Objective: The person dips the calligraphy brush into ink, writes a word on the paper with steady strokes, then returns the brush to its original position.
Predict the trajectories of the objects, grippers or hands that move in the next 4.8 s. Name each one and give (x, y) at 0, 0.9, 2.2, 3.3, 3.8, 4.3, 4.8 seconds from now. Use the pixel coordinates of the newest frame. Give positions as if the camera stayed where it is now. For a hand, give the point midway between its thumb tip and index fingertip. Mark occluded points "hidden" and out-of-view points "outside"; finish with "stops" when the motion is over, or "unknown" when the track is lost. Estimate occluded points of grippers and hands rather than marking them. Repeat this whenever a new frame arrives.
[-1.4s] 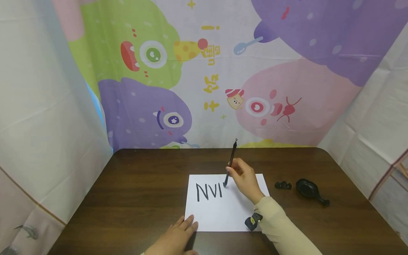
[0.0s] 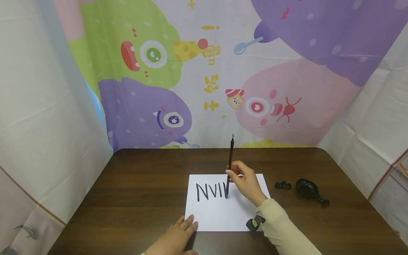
black calligraphy brush: (229, 166) (234, 159) (235, 161) (229, 164) (226, 167) (227, 165) (238, 159)
right hand: (224, 169) (227, 160) (229, 162) (224, 167) (221, 169) (222, 168) (230, 161)

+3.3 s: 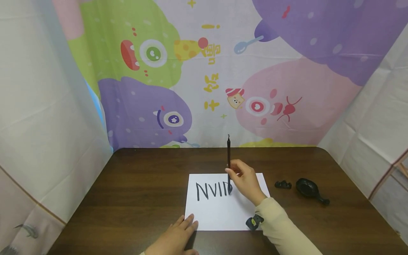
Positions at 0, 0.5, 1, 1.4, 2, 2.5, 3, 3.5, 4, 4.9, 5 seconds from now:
black calligraphy brush: (229, 164) (226, 166) (227, 165) (238, 158) (248, 154) (247, 157) (246, 159) (245, 160) (244, 161) stops
right hand: (224, 166) (221, 168) (222, 167) (231, 161) (240, 157) (240, 158) (239, 161) (238, 162) (237, 163) stops

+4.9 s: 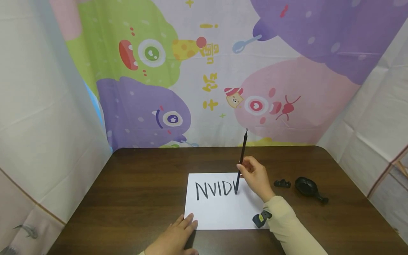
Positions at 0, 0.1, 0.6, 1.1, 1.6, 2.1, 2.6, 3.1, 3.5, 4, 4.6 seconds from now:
black calligraphy brush: (242, 161) (242, 162) (246, 157) (249, 154) (249, 156) (247, 158) (246, 159) (244, 161) (243, 162) (243, 161) (253, 152)
right hand: (235, 163) (235, 163) (239, 159) (242, 157) (242, 158) (240, 160) (239, 161) (237, 163) (236, 164) (237, 164) (245, 155)

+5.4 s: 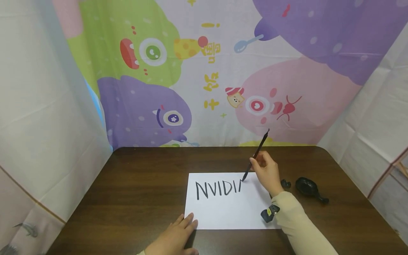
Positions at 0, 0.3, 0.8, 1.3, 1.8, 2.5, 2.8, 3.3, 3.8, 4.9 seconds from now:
black calligraphy brush: (256, 155) (256, 156) (256, 159) (258, 162) (258, 164) (259, 158) (255, 157) stops
right hand: (248, 158) (248, 158) (248, 161) (250, 164) (250, 166) (250, 161) (247, 160) stops

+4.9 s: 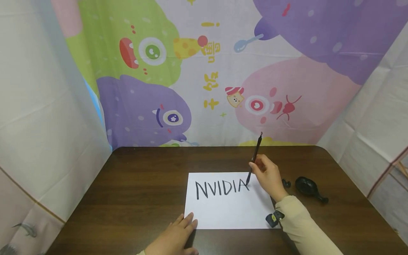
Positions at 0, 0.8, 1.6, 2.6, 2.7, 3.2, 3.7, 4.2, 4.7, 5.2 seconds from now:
black calligraphy brush: (254, 159) (256, 157) (273, 146) (291, 142) (290, 143) (283, 149) (281, 157) (280, 161) (278, 164) (277, 169)
right hand: (247, 161) (249, 160) (266, 149) (283, 141) (283, 142) (277, 146) (275, 152) (274, 156) (273, 160) (271, 163)

